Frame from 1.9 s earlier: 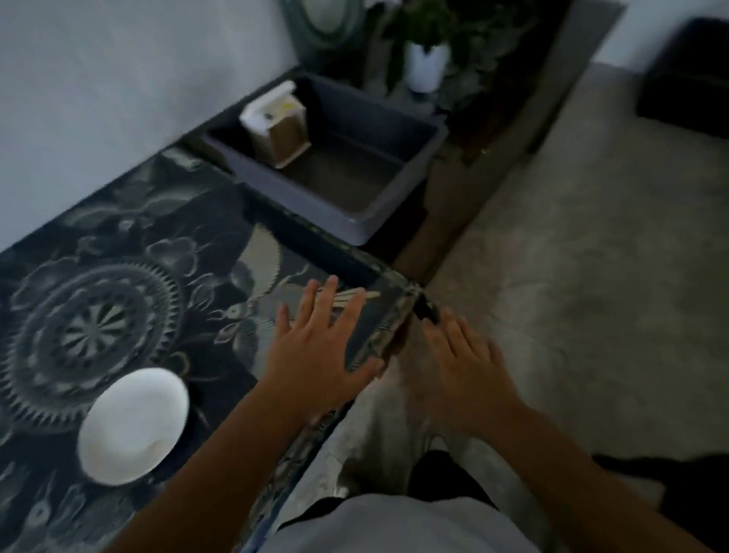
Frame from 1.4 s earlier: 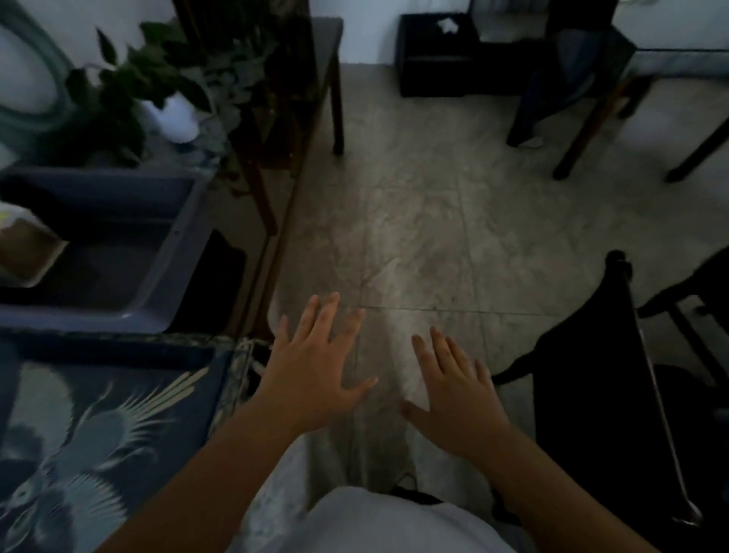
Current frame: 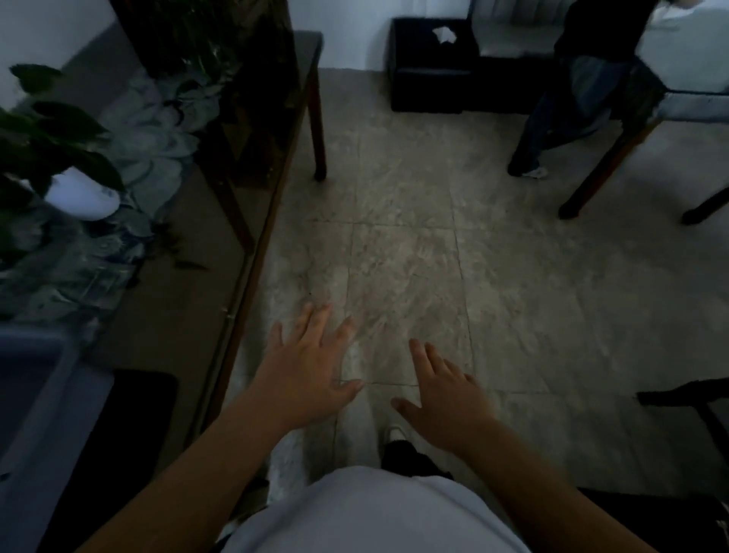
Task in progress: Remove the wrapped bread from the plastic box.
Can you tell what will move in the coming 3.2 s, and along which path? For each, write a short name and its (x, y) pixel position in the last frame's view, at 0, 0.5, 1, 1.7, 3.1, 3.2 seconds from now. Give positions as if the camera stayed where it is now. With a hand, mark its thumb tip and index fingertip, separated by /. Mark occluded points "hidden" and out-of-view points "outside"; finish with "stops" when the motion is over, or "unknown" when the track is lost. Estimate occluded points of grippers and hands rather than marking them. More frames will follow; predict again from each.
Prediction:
left hand: (365, 377)/(349, 311) (219, 400)/(149, 375) (72, 525)/outside outside outside outside
right hand: (389, 395)/(416, 334) (252, 374)/(222, 317) (101, 503)/(30, 461) outside outside outside

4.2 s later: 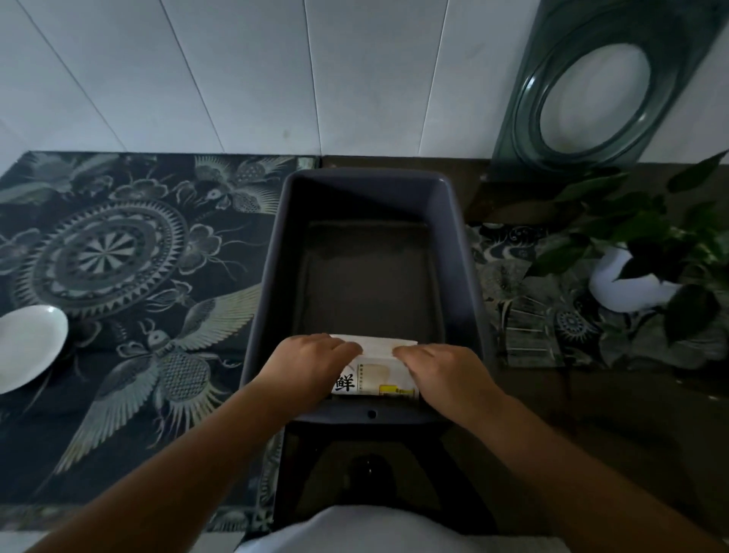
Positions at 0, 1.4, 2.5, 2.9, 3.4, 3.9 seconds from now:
white paper bread bag: (374, 367) (377, 378) (376, 382) (381, 381) (392, 384) (377, 349)
left hand: (327, 377)/(350, 351) (348, 355)/(357, 352) (348, 356)/(360, 364) (345, 370)/(371, 342) (359, 378)/(363, 366) (378, 426)/(382, 413)
right hand: (414, 375)/(402, 352) (398, 354)/(393, 361) (395, 370)/(399, 366) (398, 351)/(396, 358) (384, 350)/(388, 355) (384, 295)/(388, 297)

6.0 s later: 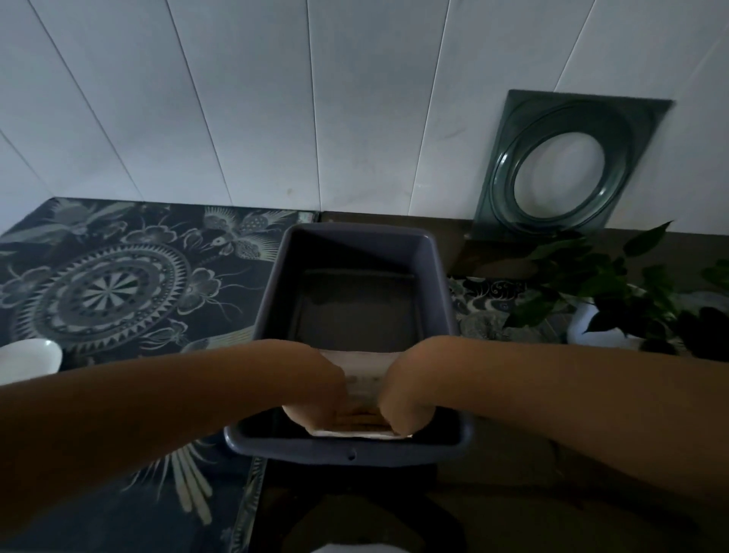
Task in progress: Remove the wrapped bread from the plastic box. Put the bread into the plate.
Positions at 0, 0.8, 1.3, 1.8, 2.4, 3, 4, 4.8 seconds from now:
white paper bread bag: (362, 388) (381, 392) (381, 391) (388, 381) (373, 394) stops
stack of brown bread slices: (362, 420) hidden hidden hidden (383, 354) (369, 334) outside hidden
left hand: (324, 415)/(309, 409) (314, 416)/(322, 422) (317, 425)/(328, 409) (342, 415)/(349, 372) (373, 385)/(341, 292) (350, 326)/(357, 307) outside unknown
right hand: (406, 419)/(418, 421) (353, 405)/(359, 402) (334, 396)/(334, 391) (304, 339)/(308, 324) (373, 348)/(357, 307) (411, 320)/(399, 292) outside/(86, 542) unknown

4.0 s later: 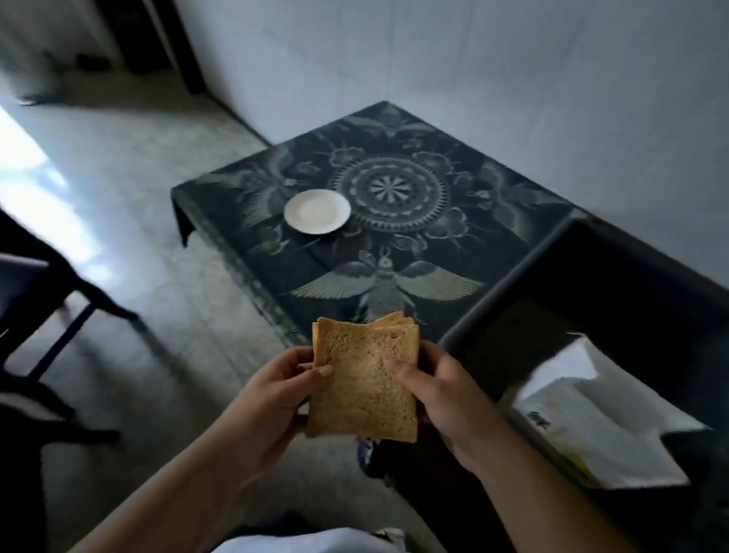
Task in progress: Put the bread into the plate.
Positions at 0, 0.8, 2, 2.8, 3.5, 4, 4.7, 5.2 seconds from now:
stack of brown bread slices: (364, 377) outside (19, 206) (203, 201) (262, 197) (320, 192) (331, 202) (328, 196)
left hand: (330, 373)/(335, 361) outside outside (197, 186)/(206, 187) (260, 185)/(268, 188) (315, 181)/(321, 181) (323, 193)/(330, 189) (316, 190)/(324, 188)
right hand: (387, 357)/(384, 347) (0, 524)/(14, 499) (18, 192)/(42, 193) (208, 205)/(226, 207) (270, 200)/(281, 199) (326, 196)/(336, 195) (327, 201)/(349, 211) (325, 200)/(347, 207)

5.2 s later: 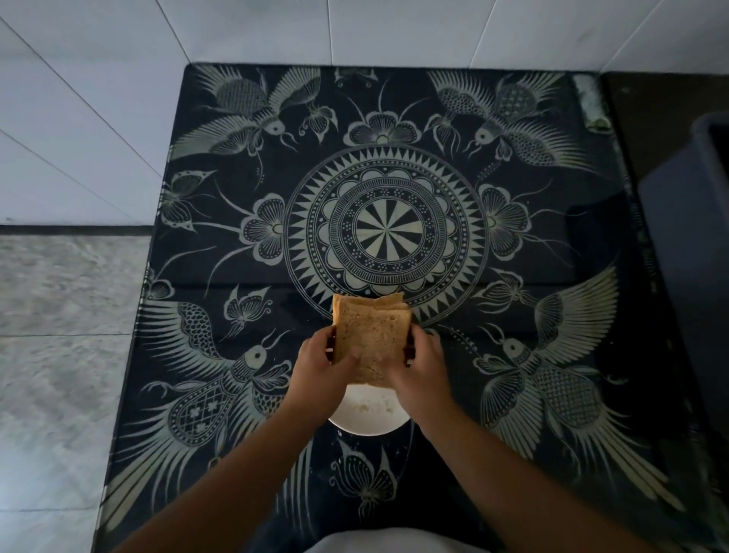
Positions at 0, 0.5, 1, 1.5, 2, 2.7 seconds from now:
stack of brown bread slices: (370, 339) (371, 345) (371, 351) (370, 361) (370, 365) (371, 368)
left hand: (353, 353)/(346, 331) (356, 362)/(349, 336) (358, 377)/(339, 343) (352, 401)/(336, 364) (354, 411)/(337, 371) (363, 383)/(352, 355)
right hand: (378, 351)/(400, 323) (380, 362)/(396, 330) (386, 364)/(400, 341) (388, 390)/(395, 362) (386, 403)/(396, 372) (372, 385)/(389, 344)

